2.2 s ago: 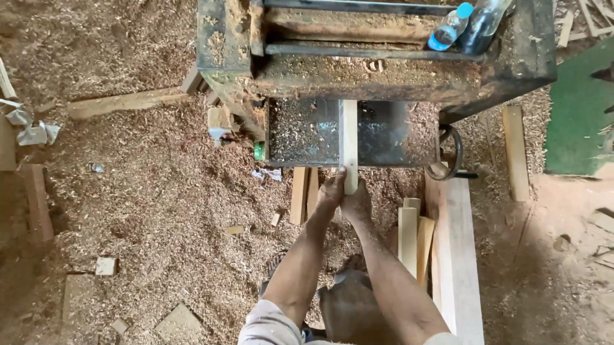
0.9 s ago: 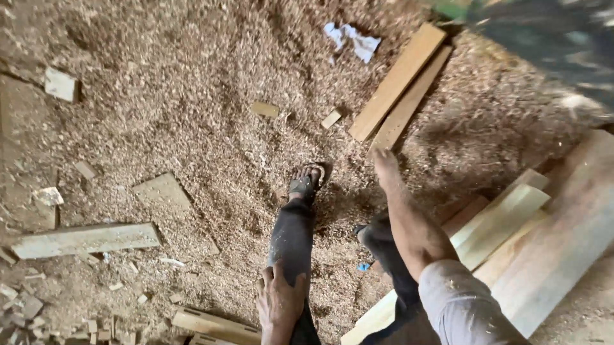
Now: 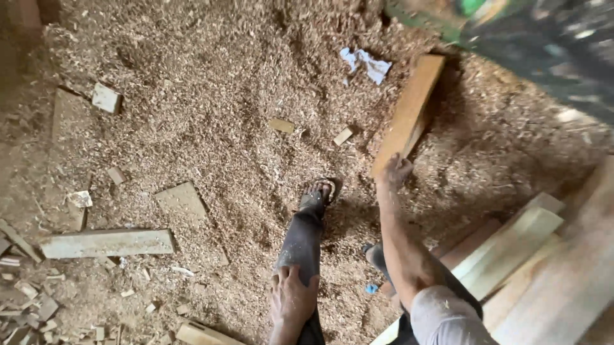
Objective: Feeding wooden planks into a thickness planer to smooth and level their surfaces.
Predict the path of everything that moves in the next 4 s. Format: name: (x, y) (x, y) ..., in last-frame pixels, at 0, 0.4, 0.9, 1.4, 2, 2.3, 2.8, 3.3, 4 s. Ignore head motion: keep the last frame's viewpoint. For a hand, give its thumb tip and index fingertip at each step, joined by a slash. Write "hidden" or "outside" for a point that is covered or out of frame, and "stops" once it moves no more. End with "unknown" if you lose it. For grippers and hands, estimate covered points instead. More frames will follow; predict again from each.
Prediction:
wide golden-brown wooden plank: (410, 116) (407, 233) outside outside outside outside (550, 329) (611, 226) outside
left hand: (316, 276)/(297, 265) (342, 277)/(331, 268) (339, 298)/(368, 284) (398, 276)/(437, 272) outside outside outside outside (574, 209)/(538, 203)
right hand: (395, 154)/(400, 159) (451, 281)/(429, 289) outside outside outside outside outside outside outside

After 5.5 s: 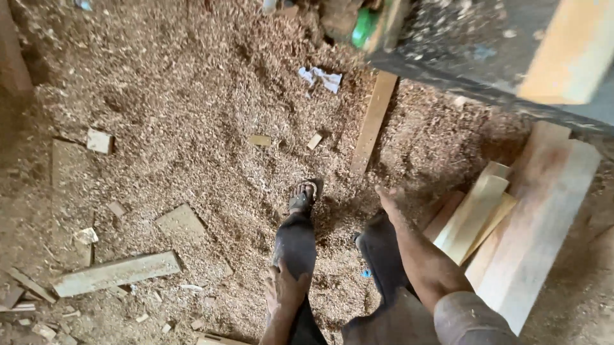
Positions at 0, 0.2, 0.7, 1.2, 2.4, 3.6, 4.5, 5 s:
narrow tan wooden plank: (373, 123) (373, 123) (355, 148) (327, 291) (469, 326) (529, 130) (503, 22) (483, 2)
left hand: (306, 276)/(278, 258) (293, 263)/(271, 256) (289, 263)/(273, 259) (294, 243)/(339, 245) outside/(462, 300) outside/(523, 220) (571, 130)/(540, 134) (304, 278)/(310, 269)
right hand: (377, 181)/(390, 193) (352, 158)/(373, 160) (351, 175)/(353, 175) (363, 339)/(369, 274) outside (467, 223)/(479, 209) (531, 128)/(542, 119) (472, 339)/(452, 340)

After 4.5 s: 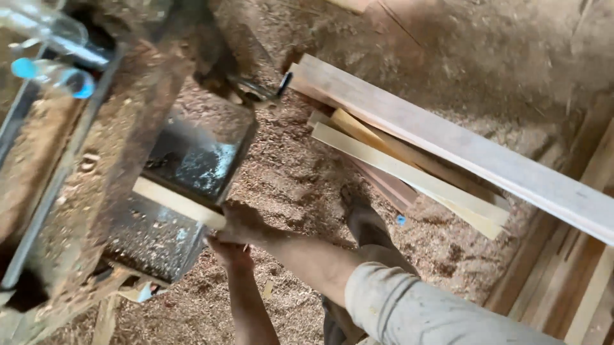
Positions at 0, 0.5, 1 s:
narrow tan wooden plank: (179, 203) (169, 211) (169, 211)
left hand: (207, 236)/(222, 221) (345, 315)/(345, 303) (352, 188)/(345, 184)
right hand: (213, 236)/(219, 210) (411, 205)/(421, 209) (459, 196)/(461, 200)

